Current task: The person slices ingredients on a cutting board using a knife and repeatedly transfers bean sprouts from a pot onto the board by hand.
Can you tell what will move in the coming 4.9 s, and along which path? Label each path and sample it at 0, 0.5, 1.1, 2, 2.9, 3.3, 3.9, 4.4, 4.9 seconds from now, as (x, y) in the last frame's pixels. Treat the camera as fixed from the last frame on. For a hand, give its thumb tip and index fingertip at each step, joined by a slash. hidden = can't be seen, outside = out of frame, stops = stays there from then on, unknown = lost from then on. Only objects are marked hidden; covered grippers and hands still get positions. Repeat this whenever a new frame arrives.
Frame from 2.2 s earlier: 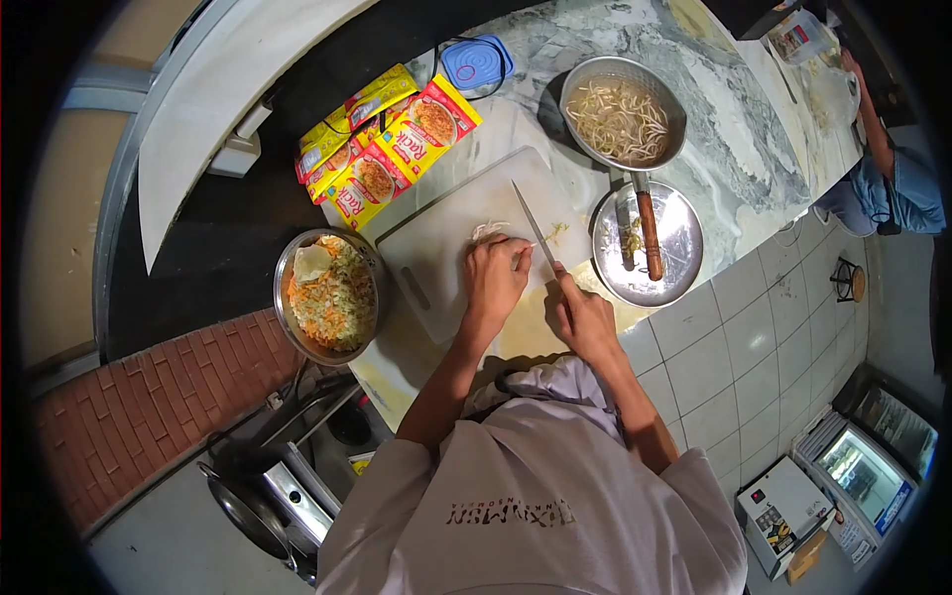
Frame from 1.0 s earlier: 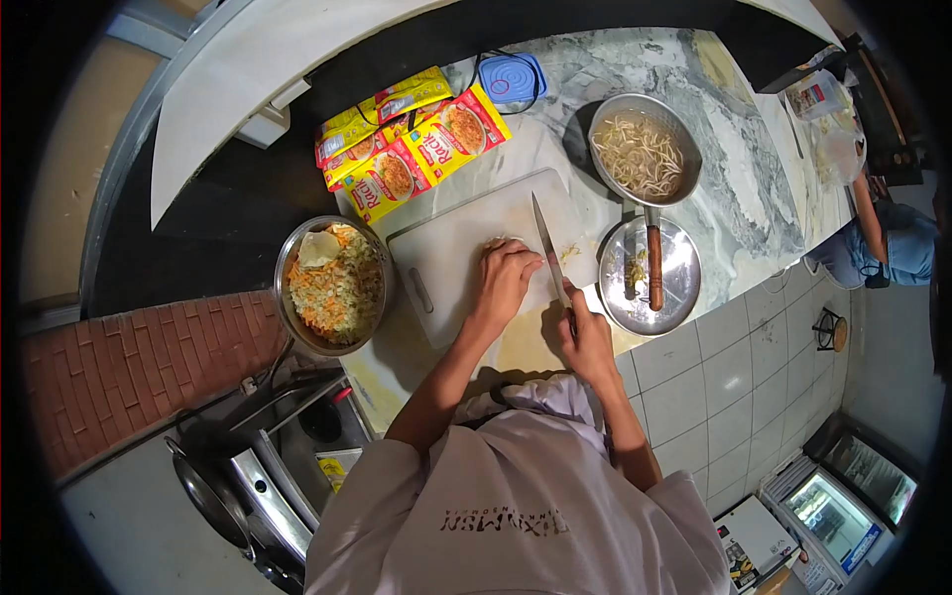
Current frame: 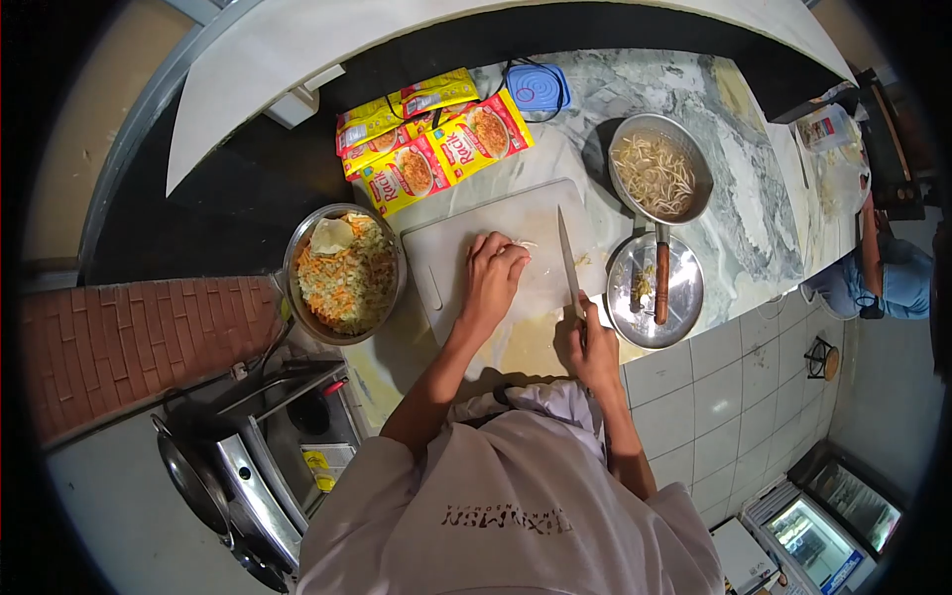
long kitchen knife: (571, 275) (583, 265) (625, 277) (690, 277) (634, 257) (569, 273) (561, 272) (557, 277) (574, 274)
left hand: (525, 262)/(524, 257) (520, 263)/(519, 237) (584, 202)/(590, 176) (654, 171)/(656, 165) (591, 222)/(591, 214) (541, 276)/(542, 269) stops
right hand: (575, 331)/(580, 292) (588, 319)/(597, 280) (625, 312)/(640, 281) (681, 302)/(694, 283) (632, 314)/(645, 282) (575, 331)/(581, 292) (567, 332)/(572, 291) (569, 336)/(570, 293) (578, 334)/(584, 289)

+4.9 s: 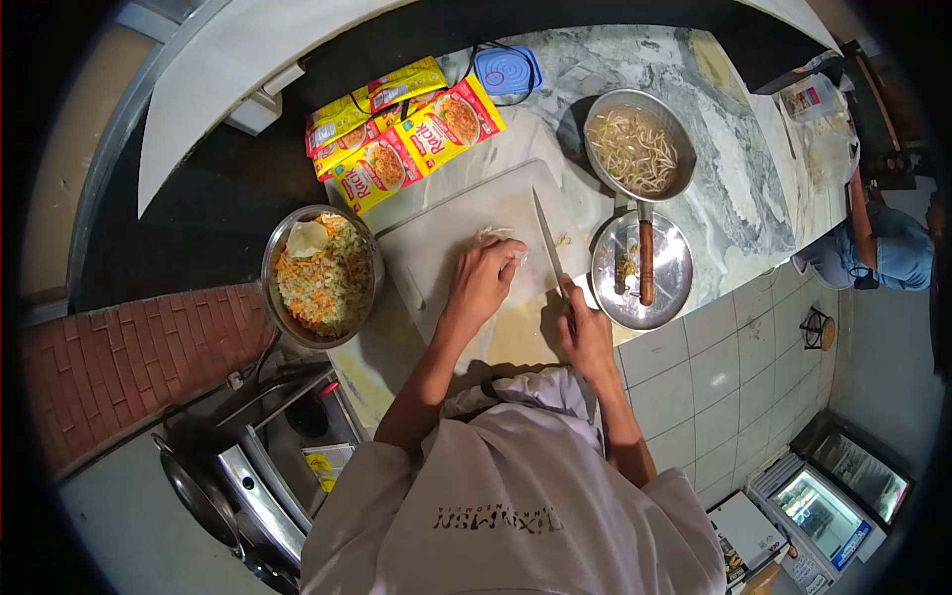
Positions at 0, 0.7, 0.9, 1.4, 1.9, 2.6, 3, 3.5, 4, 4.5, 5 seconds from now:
long kitchen knife: (555, 259) (548, 263) (543, 261) (538, 259) (557, 264) (564, 255) (562, 244) (566, 240) (584, 234) (578, 247) (579, 249)
left hand: (517, 263)/(519, 252) (523, 260)/(522, 252) (522, 259)/(523, 251) (522, 257)/(523, 253) (501, 256)/(497, 250) (502, 247)/(500, 224) (497, 249)/(494, 226) (493, 250)/(491, 235) (496, 250)/(496, 234) (499, 245)/(498, 237) (489, 232)/(486, 224)
right hand: (563, 320)/(567, 273) (559, 319)/(560, 277) (556, 317)/(556, 275) (553, 318)/(550, 277) (568, 320)/(567, 279) (574, 306)/(579, 267) (570, 301)/(576, 260) (574, 293)/(582, 256) (590, 294)/(597, 256) stops

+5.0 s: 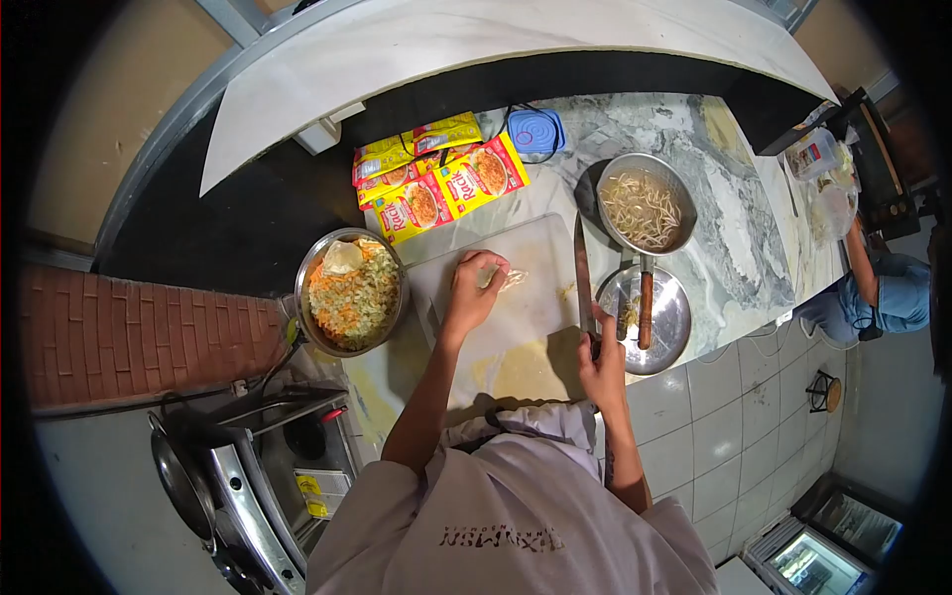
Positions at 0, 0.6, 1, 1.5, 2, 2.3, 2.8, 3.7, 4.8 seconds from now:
long kitchen knife: (585, 293) (563, 317) (516, 369) (531, 415) (622, 352) (612, 306) (571, 310) (543, 312) (673, 284)
left hand: (506, 272)/(505, 264) (446, 326)/(459, 317) (289, 477)/(283, 460) (349, 469)/(337, 451) (473, 391)/(474, 372) (450, 385)/(436, 366) (375, 375)/(325, 371) (275, 431)/(306, 367) (626, 194)/(636, 189)
right hand: (588, 337)/(597, 304) (569, 351)/(572, 317) (526, 397)/(528, 362) (537, 448)/(544, 412) (621, 391)/(630, 357) (624, 342)/(624, 309) (585, 340)/(576, 303) (553, 338)/(553, 300) (665, 310)/(682, 289)

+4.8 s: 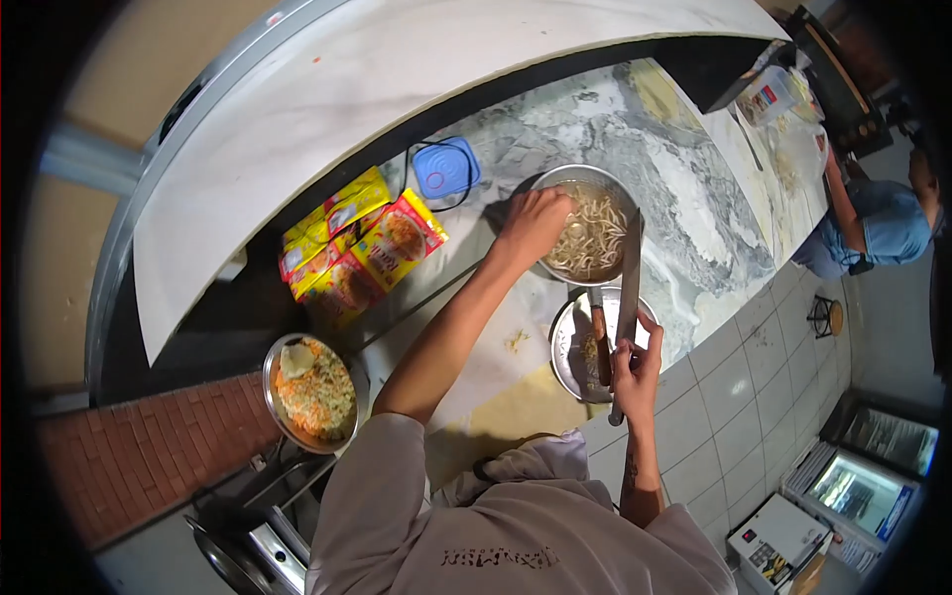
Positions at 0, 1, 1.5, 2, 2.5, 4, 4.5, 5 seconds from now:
long kitchen knife: (628, 309) (641, 298) (568, 327) (509, 356) (507, 356) (522, 358) (504, 358) (505, 358)
pinch of bean sprouts: hidden (578, 223) (469, 359) (476, 368) (479, 368) (486, 349) (483, 352) hidden
left hand: (556, 221)/(567, 210) (581, 222)/(579, 213) (489, 347)/(486, 342) (488, 357)/(486, 353) (489, 356)/(487, 351) (487, 352)/(486, 347) (484, 355)/(478, 352) (486, 354)/(479, 352)
right hand: (623, 340)/(638, 312) (634, 327)/(648, 299) (578, 369)/(581, 336) (535, 408)/(526, 372) (534, 409)/(523, 375) (540, 403)/(534, 369) (529, 405)/(519, 372) (530, 406)/(519, 372)

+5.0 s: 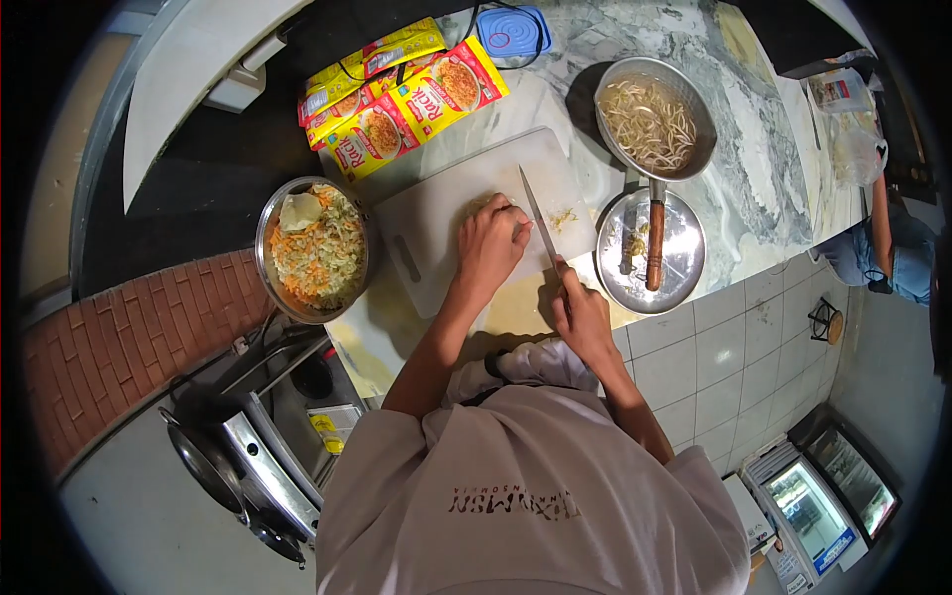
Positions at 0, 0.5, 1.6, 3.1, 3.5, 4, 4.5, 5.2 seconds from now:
long kitchen knife: (546, 238) (546, 236) (580, 231) (685, 227) (686, 231) (684, 232) (683, 233) (589, 243)
pinch of bean sprouts: hidden hidden hidden (659, 138) (663, 120) (649, 105) (648, 110) (512, 213)
left hand: (526, 229)/(519, 225) (510, 226)/(504, 224) (507, 221)/(496, 201) (666, 135)/(665, 134) (665, 117)/(665, 115) (671, 119)/(668, 117) (667, 118)/(662, 116) (519, 218)/(512, 218)
right hand: (563, 298)/(559, 257) (566, 299)/(561, 257) (588, 288)/(596, 250) (674, 259)/(692, 235) (675, 259)/(695, 236) (672, 260)/(690, 237) (672, 259)/(692, 235) (600, 295)/(609, 257)

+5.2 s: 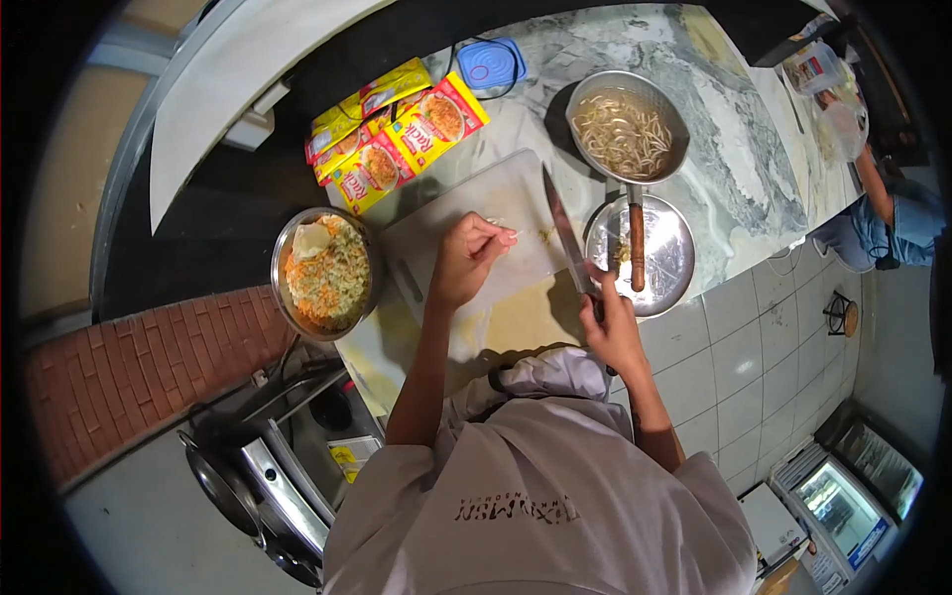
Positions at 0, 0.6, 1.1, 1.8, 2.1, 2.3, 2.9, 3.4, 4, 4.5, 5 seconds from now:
long kitchen knife: (573, 250) (542, 258) (536, 254) (546, 253) (546, 251) (540, 251) (532, 252) (556, 245) (611, 242) (650, 234) (657, 234)
pinch of bean sprouts: (498, 229) (507, 256) (507, 254) (507, 250) hidden hidden hidden hidden hidden hidden hidden
left hand: (504, 233)/(499, 233) (509, 259)/(509, 249) (512, 253)/(513, 249) (505, 252)/(507, 245) (508, 249)/(509, 242) (510, 248)/(509, 243) (508, 248)/(508, 242) (476, 233)/(474, 225) (497, 180)/(499, 163) (612, 130)/(620, 115) (634, 155)/(645, 146)
right hand: (589, 298)/(593, 261) (566, 318)/(559, 280) (558, 317)/(553, 275) (567, 308)/(562, 270) (566, 307)/(564, 270) (560, 308)/(556, 269) (554, 314)/(550, 270) (573, 299)/(572, 259) (612, 281)/(623, 247) (644, 265)/(657, 240) (649, 265)/(663, 239)

